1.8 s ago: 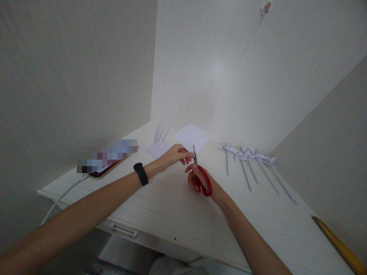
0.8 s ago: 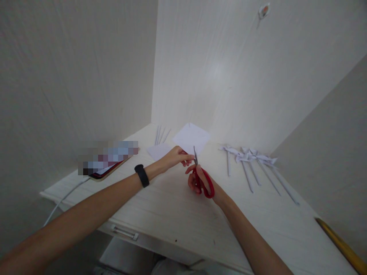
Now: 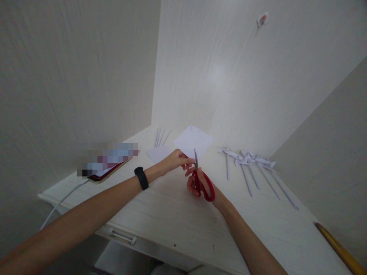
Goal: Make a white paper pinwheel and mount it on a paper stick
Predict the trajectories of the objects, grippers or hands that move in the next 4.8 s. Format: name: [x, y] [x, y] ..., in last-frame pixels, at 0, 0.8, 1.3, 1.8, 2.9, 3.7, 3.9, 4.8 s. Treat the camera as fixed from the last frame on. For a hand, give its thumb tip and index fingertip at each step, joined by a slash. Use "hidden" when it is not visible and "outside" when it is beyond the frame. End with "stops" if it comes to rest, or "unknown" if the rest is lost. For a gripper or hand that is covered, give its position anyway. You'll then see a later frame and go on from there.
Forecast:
right hand: [198, 168]/[188, 176] [189, 170]/[188, 176] [194, 168]/[188, 176] [195, 168]/[188, 176] [190, 170]/[187, 175] [189, 170]/[186, 174] [197, 166]/[186, 178] [194, 167]/[187, 174]

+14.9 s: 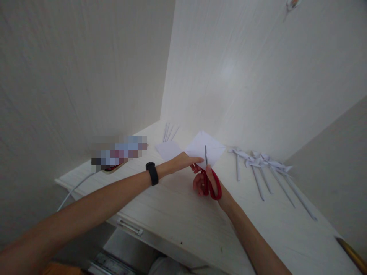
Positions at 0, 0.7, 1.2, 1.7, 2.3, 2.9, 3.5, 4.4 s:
red-handled scissors: [209, 173] [209, 173] [208, 173] [209, 174] [209, 174] [212, 173] [223, 170] [209, 175]
creased white paper square: [205, 149] [204, 150] [206, 149] [206, 152] [205, 150] [193, 140] [204, 154] [202, 138]
left hand: [203, 160]/[200, 169] [203, 156]/[201, 166] [203, 157]/[200, 165] [204, 158]/[199, 167] [204, 157]/[198, 165] [194, 145]/[189, 150] [201, 157]/[202, 156] [200, 144]/[195, 152]
right hand: [207, 164]/[194, 176] [208, 164]/[193, 176] [208, 165]/[191, 175] [209, 166]/[192, 174] [209, 166]/[192, 171] [211, 164]/[199, 168] [214, 162]/[213, 167] [209, 167]/[193, 175]

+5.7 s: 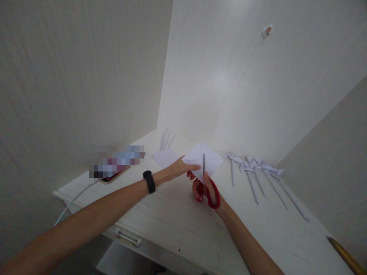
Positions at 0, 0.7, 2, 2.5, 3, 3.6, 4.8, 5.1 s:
red-handled scissors: [206, 182] [205, 184] [214, 181] [232, 176] [236, 179] [230, 180] [219, 185] [217, 187]
creased white paper square: [202, 160] [201, 161] [192, 144] [207, 166] [207, 166] [203, 171] [196, 169] [194, 173]
left hand: [202, 168]/[196, 175] [201, 168]/[196, 175] [189, 149]/[189, 148] [202, 169]/[203, 168] [203, 167]/[204, 169] [200, 165]/[199, 165] [197, 170]/[198, 164] [197, 175]/[198, 168]
right hand: [205, 172]/[189, 180] [203, 173]/[191, 180] [207, 169]/[202, 172] [212, 167]/[212, 164] [212, 168]/[213, 168] [208, 171]/[207, 169] [210, 181]/[208, 176] [211, 182]/[210, 176]

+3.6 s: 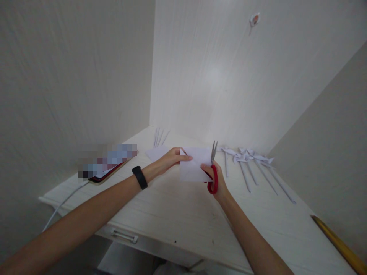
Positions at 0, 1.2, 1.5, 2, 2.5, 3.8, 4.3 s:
red-handled scissors: [213, 167] [210, 176] [208, 177] [205, 179] stops
creased white paper square: [196, 164] [190, 163] [188, 167] [189, 168] [189, 171] [191, 184] [191, 185]
left hand: [193, 159]/[192, 159] [191, 163]/[191, 158] [191, 168]/[192, 162] [191, 169]/[192, 163] [190, 170]/[192, 168] [193, 172]/[192, 173] [193, 171]/[193, 171]
right hand: [201, 164]/[201, 162] [204, 174]/[203, 169] [206, 175]/[205, 169] [202, 176]/[200, 173] [200, 176]/[199, 177] [195, 170]/[195, 171] [196, 168]/[195, 169]

